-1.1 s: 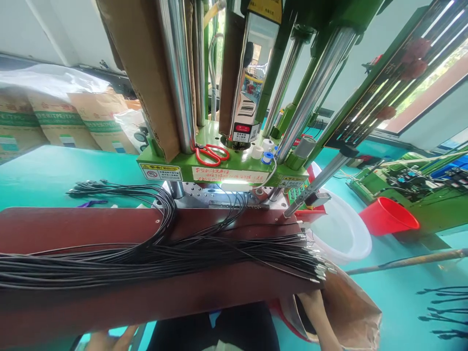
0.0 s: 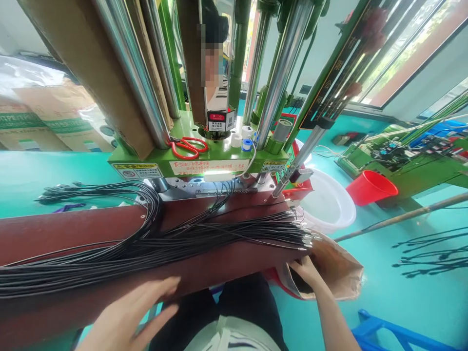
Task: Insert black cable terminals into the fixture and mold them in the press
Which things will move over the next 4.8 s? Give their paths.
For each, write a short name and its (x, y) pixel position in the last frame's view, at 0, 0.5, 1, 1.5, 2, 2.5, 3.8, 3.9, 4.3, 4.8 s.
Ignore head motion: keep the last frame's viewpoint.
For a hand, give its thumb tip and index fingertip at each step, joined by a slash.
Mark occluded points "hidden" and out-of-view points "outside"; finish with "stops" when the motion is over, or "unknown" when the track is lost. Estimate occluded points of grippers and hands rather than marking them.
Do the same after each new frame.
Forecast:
bunch of black cables: hidden (255, 228) (257, 229) (252, 227) (273, 226) (273, 233) (289, 229) (293, 228) (285, 216) (273, 242)
right hand: (289, 257)/(287, 244) (288, 257)/(286, 248) (290, 262)/(286, 250) (259, 276)/(247, 241) (281, 205)/(271, 205) (268, 228)/(253, 225) (300, 221)/(295, 216) (312, 221)/(307, 215) (313, 211)/(305, 217) (283, 213)/(263, 212)

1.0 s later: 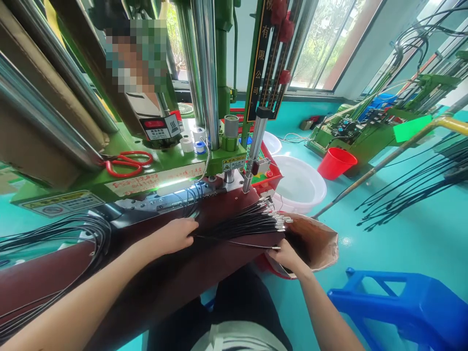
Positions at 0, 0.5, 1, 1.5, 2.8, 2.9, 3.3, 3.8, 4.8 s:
bunch of black cables: (230, 228) (219, 229) (238, 222) (240, 229) (258, 219) (261, 218) (252, 209) (242, 237) (213, 241)
left hand: (188, 236)/(194, 236) (192, 229)/(191, 232) (195, 269)/(194, 272) (241, 237)/(244, 241) (260, 228)/(262, 213) (259, 226)/(262, 214) (255, 215)/(254, 215) (246, 241)/(247, 252) (219, 230)/(223, 234)
right hand: (269, 249)/(264, 239) (225, 276)/(213, 244) (238, 200)/(229, 202) (230, 226)/(217, 227) (263, 210)/(259, 206) (273, 207)/(267, 202) (276, 197)/(271, 204) (239, 207)/(221, 211) (227, 208)/(223, 207)

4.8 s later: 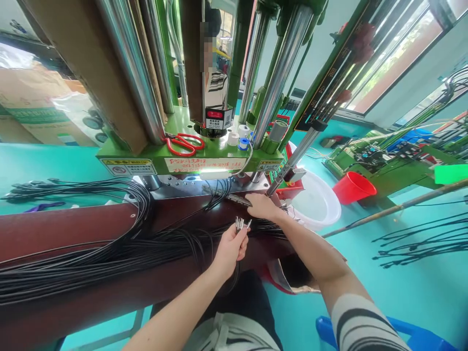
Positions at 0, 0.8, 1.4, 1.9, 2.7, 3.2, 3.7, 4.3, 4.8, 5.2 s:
metal fixture bar: (238, 200) (258, 211) (255, 209) (251, 211) (253, 210) (249, 214) (250, 213) (248, 215) (244, 219) (241, 222)
bunch of black cables: (237, 234) (251, 238) (251, 233) (247, 234) (244, 231) (246, 234) (250, 239) (248, 242) (244, 245) (243, 247)
left hand: (249, 225)/(249, 230) (263, 237)/(259, 241) (260, 230)/(252, 234) (262, 233)/(252, 238) (252, 223)/(246, 231) (255, 228)/(249, 234) (249, 223)/(242, 234) (242, 220)/(245, 228) (237, 220)/(233, 230) (239, 222)/(233, 230)
right hand: (252, 207)/(248, 205) (270, 226)/(260, 220) (269, 230)/(262, 217) (266, 232)/(258, 219) (268, 231)/(260, 219) (264, 234)/(256, 221) (267, 233)/(257, 221) (265, 235)/(255, 222) (264, 239)/(253, 226) (263, 242)/(252, 227)

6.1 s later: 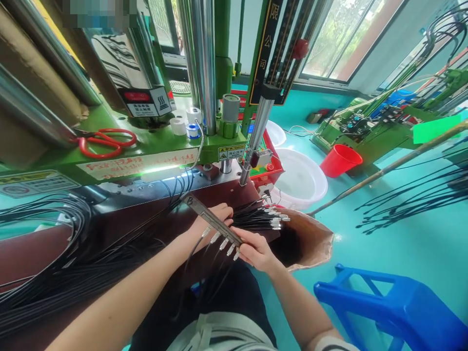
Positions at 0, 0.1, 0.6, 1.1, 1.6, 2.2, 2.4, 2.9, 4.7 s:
metal fixture bar: (214, 221) (210, 222) (215, 219) (211, 220) (214, 220) (218, 220) (226, 211) (223, 210) (213, 209)
bunch of black cables: (215, 253) (214, 255) (216, 253) (214, 254) (215, 254) (218, 250) (221, 238) (217, 232) (216, 234)
single black cable: hidden hidden hidden hidden (248, 207) (252, 201) (207, 205) (188, 209) hidden
left hand: (231, 218)/(230, 222) (232, 224)/(231, 227) (220, 209)/(227, 205) (233, 224)/(231, 227) (241, 222)/(239, 224) (257, 205)/(252, 206) (216, 204)/(216, 201) (188, 212)/(197, 216) (189, 296)/(180, 299)
right hand: (241, 247)/(230, 229) (241, 250)/(230, 231) (242, 248)/(231, 228) (240, 250)/(230, 229) (241, 248)/(231, 229) (243, 246)/(233, 228) (245, 238)/(236, 221) (242, 232)/(235, 216) (241, 212)/(234, 204)

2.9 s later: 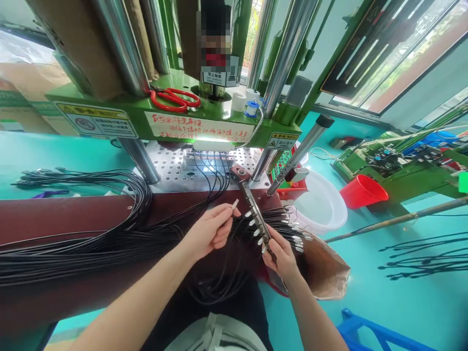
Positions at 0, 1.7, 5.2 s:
metal fixture bar: (257, 214) (247, 212) (238, 201)
bunch of black cables: (215, 181) (215, 181) (208, 189)
bunch of black cables: (244, 234) (244, 236) (234, 219)
left hand: (234, 209)/(238, 215) (221, 286)/(212, 287) (226, 196)/(225, 200)
right hand: (270, 240)/(263, 223) (270, 221)/(261, 211) (237, 155)/(237, 159)

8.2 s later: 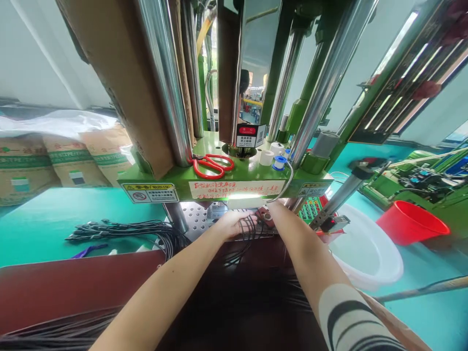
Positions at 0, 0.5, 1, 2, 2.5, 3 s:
bunch of black cables: (246, 233) (242, 233) (240, 232) (242, 236) (238, 233) (237, 233)
left hand: (253, 212)/(253, 213) (246, 213)/(248, 213) (228, 211)/(222, 210) (243, 229)/(247, 215) (233, 228)/(237, 211) (232, 227)/(236, 211)

